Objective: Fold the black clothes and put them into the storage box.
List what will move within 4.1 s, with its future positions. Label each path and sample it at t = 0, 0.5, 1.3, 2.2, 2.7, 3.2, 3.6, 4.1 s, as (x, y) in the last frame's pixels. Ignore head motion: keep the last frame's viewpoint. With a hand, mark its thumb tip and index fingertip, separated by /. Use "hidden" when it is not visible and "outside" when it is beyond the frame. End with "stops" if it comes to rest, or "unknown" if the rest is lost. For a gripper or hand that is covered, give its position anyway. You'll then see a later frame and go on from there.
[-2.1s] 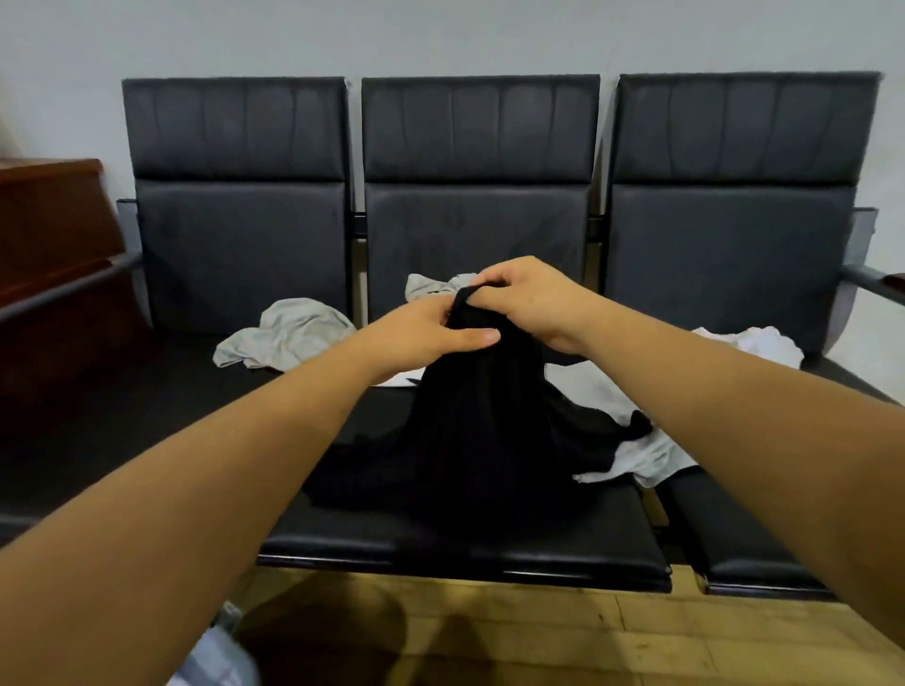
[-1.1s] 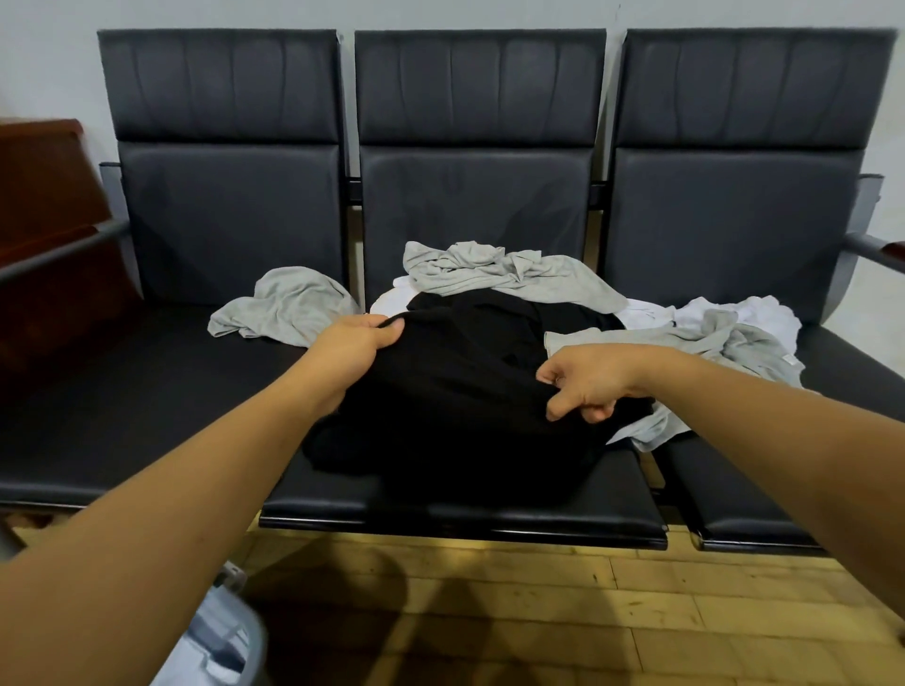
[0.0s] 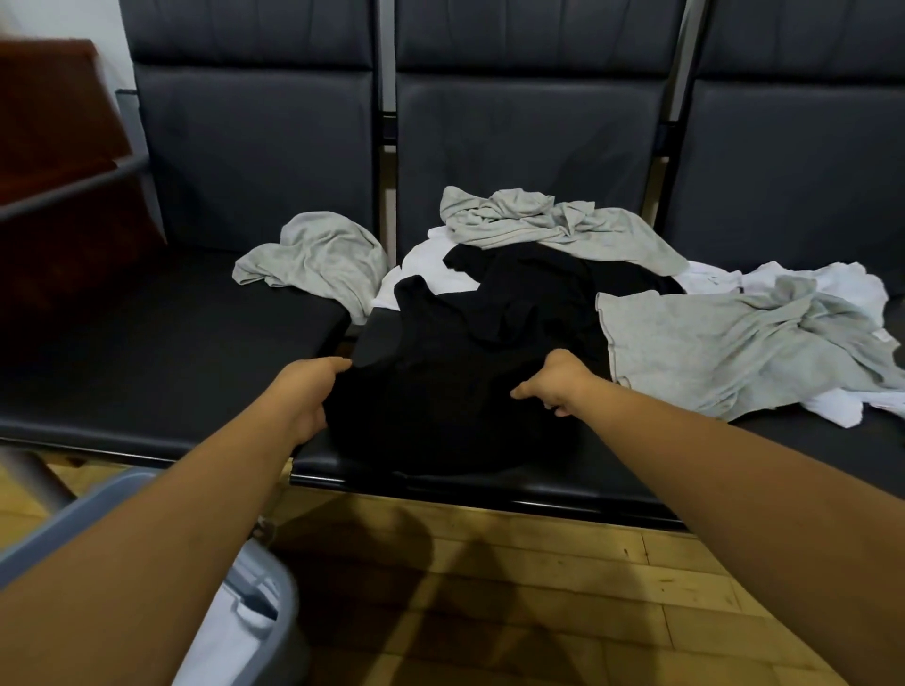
black T-shirt: (445, 389) (467, 347) (555, 247) (508, 401) (536, 334) (530, 356) (512, 364) (498, 391)
left hand: (352, 366)/(360, 373) (348, 321)/(366, 315) (332, 59)/(326, 25) (325, 143)/(354, 134) (288, 90)/(318, 85) (311, 132)/(329, 131) (284, 173)/(302, 160) (298, 209)/(324, 194)
right hand: (511, 394)/(536, 387) (574, 301)/(548, 295) (767, 122)/(742, 117) (716, 262)/(687, 274) (839, 116)/(798, 137) (770, 207)/(747, 181) (767, 257)/(745, 216) (732, 234)/(707, 235)

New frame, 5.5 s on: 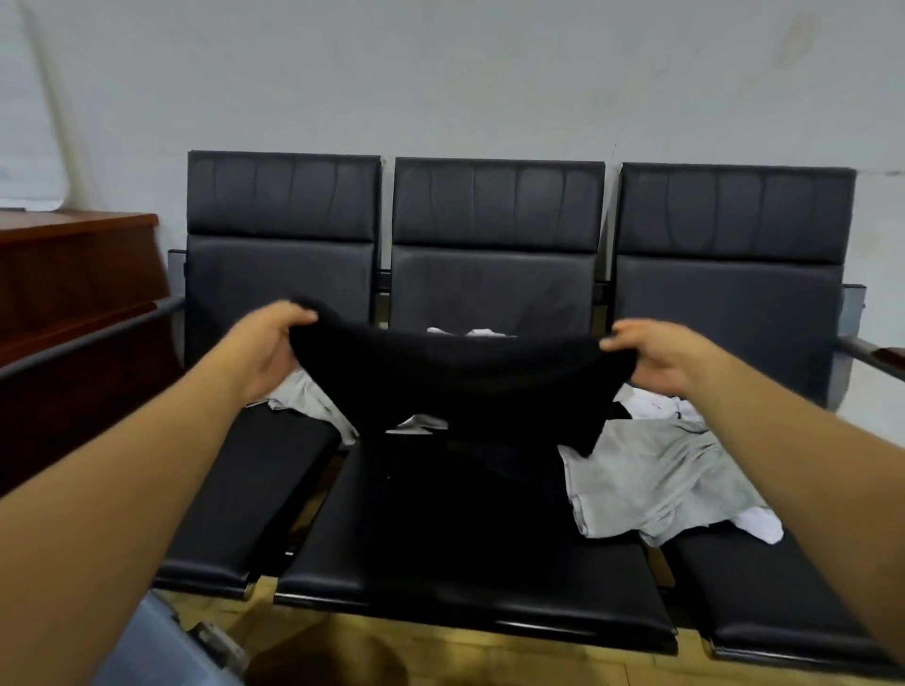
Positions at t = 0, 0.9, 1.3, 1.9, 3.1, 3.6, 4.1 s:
black T-shirt: (474, 385) (459, 533) (466, 531) (441, 556) (460, 561) (452, 540) (442, 504)
left hand: (316, 324)/(322, 316) (317, 603)/(301, 615) (353, 530)/(321, 517) (302, 554)/(276, 555) (401, 471)/(387, 434) (378, 417)/(365, 419) (362, 406)/(345, 413)
right hand: (604, 354)/(597, 332) (587, 583)/(607, 569) (564, 526)/(586, 532) (551, 554)/(555, 553) (517, 474)/(512, 458) (506, 440)/(517, 434) (516, 419)/(528, 404)

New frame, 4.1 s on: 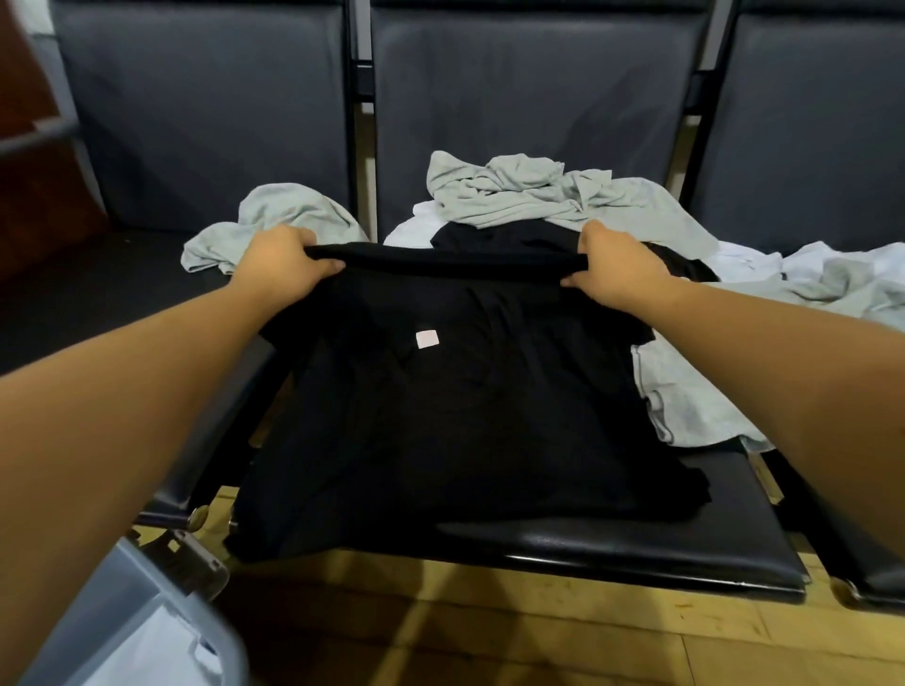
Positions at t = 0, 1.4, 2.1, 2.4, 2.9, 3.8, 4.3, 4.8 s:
black T-shirt: (460, 396) (462, 461) (470, 458) (459, 456) (460, 454) (452, 383) (435, 338) (451, 434)
left hand: (339, 262)/(314, 272) (251, 536)/(253, 519) (269, 508)/(279, 494) (278, 552)/(271, 508) (299, 524)/(282, 493) (188, 386)/(218, 377) (136, 281)/(137, 273) (215, 474)/(208, 463)
right hand: (566, 280)/(585, 258) (687, 483)/(676, 473) (664, 441)/(651, 434) (618, 512)/(620, 484) (648, 464)/(641, 462) (696, 344)/(690, 342) (705, 276)/(720, 283) (685, 404)/(659, 398)

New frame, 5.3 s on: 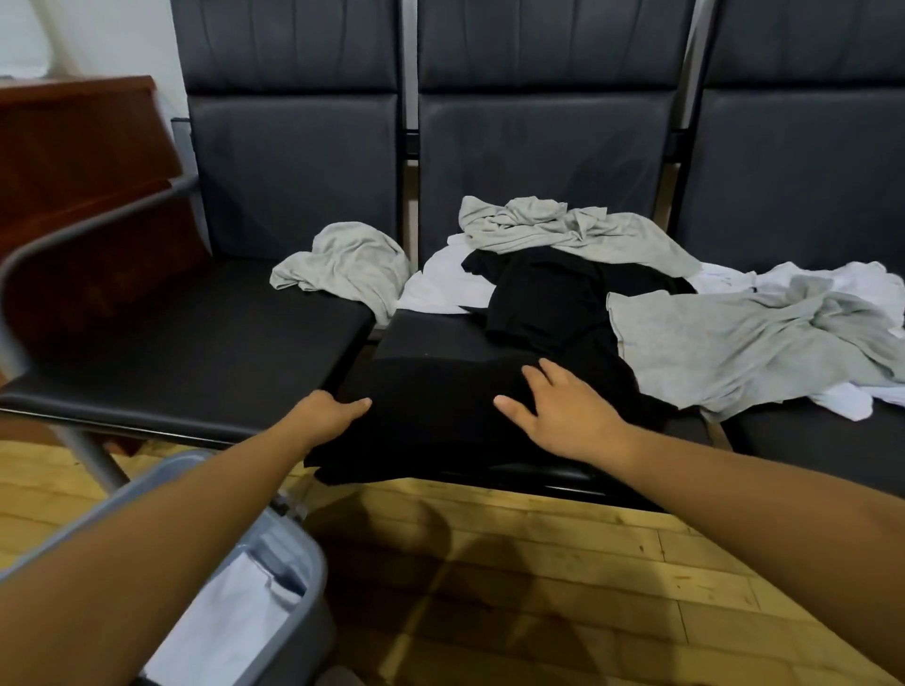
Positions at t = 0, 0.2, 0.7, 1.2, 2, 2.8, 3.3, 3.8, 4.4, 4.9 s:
black T-shirt: (460, 414) (465, 418) (457, 420) (434, 405) (510, 422) (506, 420) (283, 393) (31, 657) outside outside
left hand: (371, 400)/(340, 414) (371, 411)/(337, 430) (374, 433)/(360, 437) (320, 397)/(323, 399) (568, 339)/(543, 341) (474, 383)/(451, 391) (240, 369)/(237, 361) outside outside outside
right hand: (498, 401)/(528, 372) (510, 445)/(518, 400) (504, 478)/(486, 424) (459, 452)/(456, 411) (584, 350)/(546, 386) (547, 394)/(558, 405) (341, 350)/(348, 341) (98, 590)/(134, 557) (136, 669)/(144, 666) (118, 433)/(123, 438)

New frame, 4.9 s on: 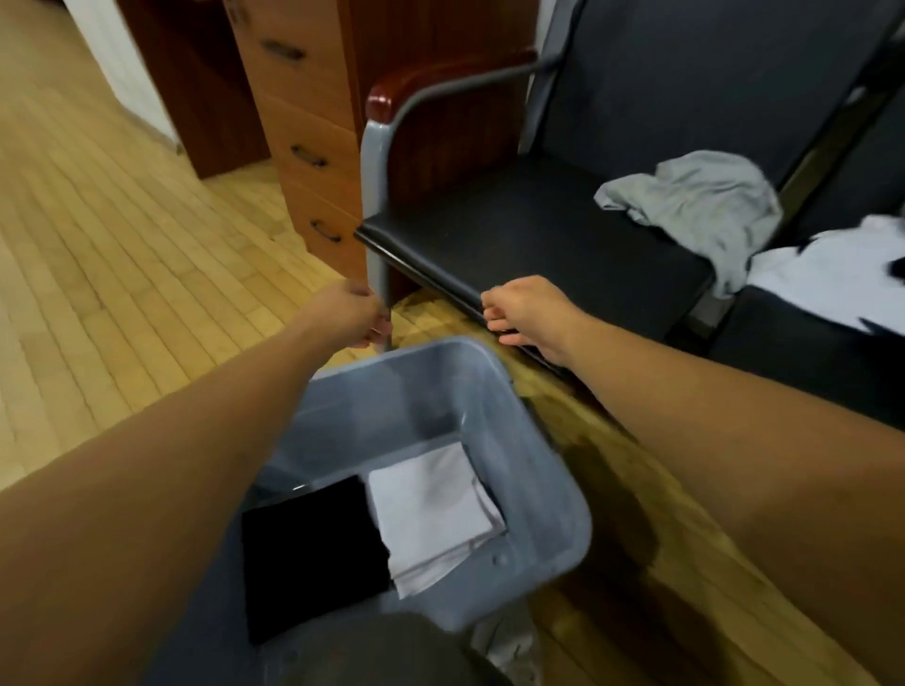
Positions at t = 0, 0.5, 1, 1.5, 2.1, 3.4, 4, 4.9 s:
left hand: (381, 308)/(387, 316) (749, 276)/(749, 289) outside outside (880, 294)/outside outside (868, 500)/(863, 496) (874, 369)/(889, 370)
right hand: (482, 298)/(481, 304) (901, 307)/(901, 315) outside outside outside outside outside outside

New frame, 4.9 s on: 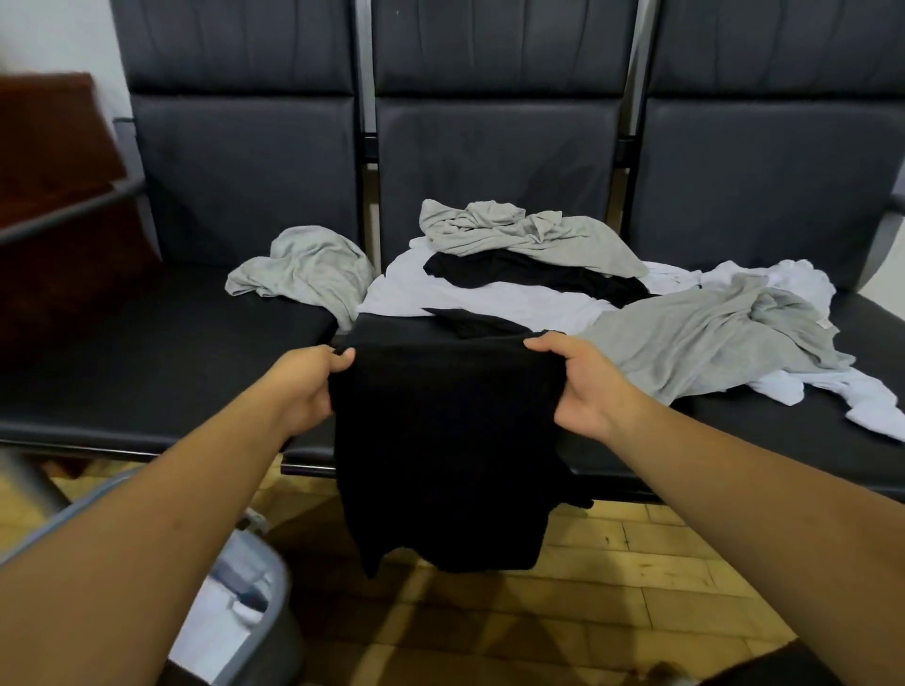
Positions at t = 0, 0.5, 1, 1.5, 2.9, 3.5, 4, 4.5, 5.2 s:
black T-shirt: (445, 450) (433, 464) (447, 455) (454, 467) (466, 335) (483, 337) (496, 321) (471, 327) (441, 323)
left hand: (358, 360)/(368, 356) (311, 346)/(309, 354) (314, 348)/(317, 354) (300, 349)/(305, 353) (204, 53)/(231, 75) (202, 116)/(218, 111) (213, 114)/(211, 123) (238, 146)/(235, 131) (224, 352)/(220, 341)
right hand: (522, 350)/(503, 351) (528, 400)/(516, 407) (563, 353)/(539, 370) (579, 398)/(600, 398) (671, 133)/(654, 165) (719, 121)/(708, 134) (754, 119)/(758, 114) (671, 174)/(681, 170) (643, 339)/(654, 335)

